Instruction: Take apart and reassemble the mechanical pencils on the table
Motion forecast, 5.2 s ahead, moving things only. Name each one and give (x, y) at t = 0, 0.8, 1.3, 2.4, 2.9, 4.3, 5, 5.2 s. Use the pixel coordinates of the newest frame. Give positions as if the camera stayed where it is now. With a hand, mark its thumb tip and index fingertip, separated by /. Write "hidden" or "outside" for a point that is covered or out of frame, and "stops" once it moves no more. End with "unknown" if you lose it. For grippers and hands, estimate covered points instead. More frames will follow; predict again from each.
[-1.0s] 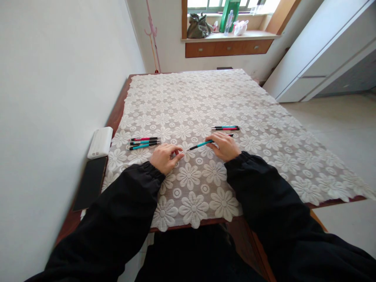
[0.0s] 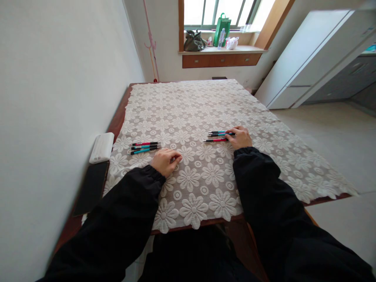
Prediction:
red mechanical pencil with black grip: (217, 140) (217, 140) (218, 140) (222, 137) stops
teal mechanical pencil barrel: (145, 150) (145, 150) (145, 150) (145, 150) hidden (192, 158) stops
left hand: (181, 158)/(181, 159) (181, 158)/(181, 159) (181, 158)/(181, 159) (160, 153)/(164, 146) (157, 150)/(157, 148) (183, 160)/(182, 159) stops
right hand: (226, 135)/(225, 132) (233, 136)/(231, 134) (223, 140)/(222, 139) (225, 137)/(228, 138) (219, 138)/(219, 139) (196, 157)/(200, 162) stops

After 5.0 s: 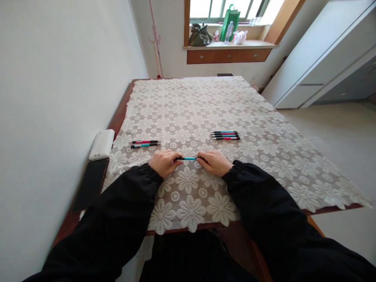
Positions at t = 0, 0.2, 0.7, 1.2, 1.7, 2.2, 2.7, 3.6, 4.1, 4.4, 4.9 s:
left hand: (183, 163)/(182, 159) (182, 163)/(181, 161) (182, 163)/(182, 161) (180, 163)/(179, 165) (180, 163)/(176, 169) (180, 162)/(177, 169) (180, 163)/(181, 166) (180, 162)/(181, 164) (179, 160)/(175, 171) (178, 157)/(172, 175) (179, 158)/(178, 166)
right hand: (197, 161)/(198, 162) (196, 162)/(198, 164) (196, 161)/(200, 165) (195, 163)/(199, 167) (194, 163)/(198, 165) (196, 161)/(197, 161) (197, 158)/(195, 161) (196, 157)/(192, 161) (197, 160)/(191, 159) (198, 159)/(192, 158) (200, 156)/(196, 155)

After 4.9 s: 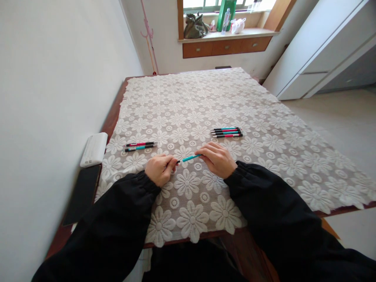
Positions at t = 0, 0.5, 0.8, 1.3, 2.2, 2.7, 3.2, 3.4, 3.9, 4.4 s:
teal mechanical pencil barrel: (191, 157) (200, 153) (198, 154) (197, 154) (197, 154) (200, 161) (203, 159) (200, 161) (198, 159) (199, 158)
black pencil grip and tip section: (177, 162) (171, 156) (172, 158) (175, 162) (172, 157) (175, 164) (174, 158) stops
thin white inner lead tube: hidden (182, 157) (182, 160) (188, 162) (192, 168) stops
left hand: (176, 160)/(176, 168) (170, 157)/(176, 156) (171, 158)/(176, 156) (178, 164)/(181, 157) (173, 158)/(172, 156) (180, 165)/(181, 162) (182, 167)/(181, 167) (182, 168)/(180, 168) (178, 166)/(177, 166) (172, 161)/(176, 157)
right hand: (199, 156)/(194, 156) (206, 150)/(201, 150) (203, 151)/(199, 151) (203, 153)/(199, 153) (202, 151)/(201, 151) (198, 161)/(198, 160) (195, 160)/(196, 160) (194, 166)/(195, 163) (202, 163)/(202, 164) (202, 158)/(199, 157)

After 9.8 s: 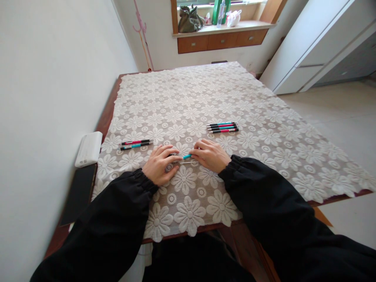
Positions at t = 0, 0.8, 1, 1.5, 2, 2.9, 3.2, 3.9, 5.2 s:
teal mechanical pencil barrel: (187, 157) (197, 147) (191, 156) (182, 160) (172, 152) (177, 160) (177, 164) (180, 164) (181, 163)
thin white inner lead tube: (189, 162) (189, 162) (189, 162) (189, 162) (186, 166) (188, 167) (193, 158) (202, 149) (195, 159)
left hand: (177, 167)/(183, 160) (177, 165)/(179, 163) (179, 166)/(181, 161) (179, 166)/(181, 161) (173, 158)/(174, 155) (177, 165)/(180, 162) stops
right hand: (191, 156)/(190, 156) (197, 148)/(196, 140) (192, 156)/(193, 147) (189, 163)/(186, 158) (190, 164)/(191, 165) (192, 162)/(192, 165) (196, 154)/(193, 157) (201, 151)/(202, 148) (188, 163)/(190, 163)

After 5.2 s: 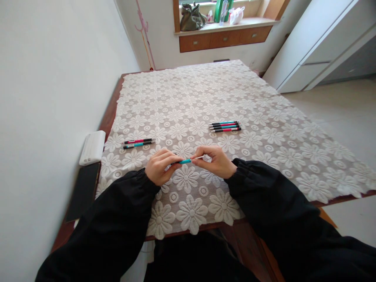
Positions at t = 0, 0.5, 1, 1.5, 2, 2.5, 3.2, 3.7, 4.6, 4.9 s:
teal mechanical pencil barrel: (184, 162) (175, 153) (175, 152) (175, 151) (177, 152) (178, 154) (178, 157) (181, 159) (181, 159) (176, 153)
thin white inner lead tube: (198, 157) hidden hidden hidden hidden (193, 149) (194, 147) (197, 150) (197, 150) (188, 145)
left hand: (181, 165)/(184, 161) (174, 156)/(177, 153) (174, 156)/(175, 152) (174, 156)/(176, 152) (176, 157)/(177, 153) (176, 158)/(179, 155) (177, 161)/(180, 156) (179, 163)/(182, 160) (179, 163)/(182, 160) (175, 158)/(177, 154)
right hand: (191, 161)/(193, 162) (186, 177)/(177, 167) (187, 176)/(178, 168) (189, 164)/(185, 161) (188, 167)/(188, 168) (202, 141)/(202, 140) (201, 142)/(202, 140) (194, 151)/(195, 149) (193, 153)/(194, 149) (189, 162)/(186, 159)

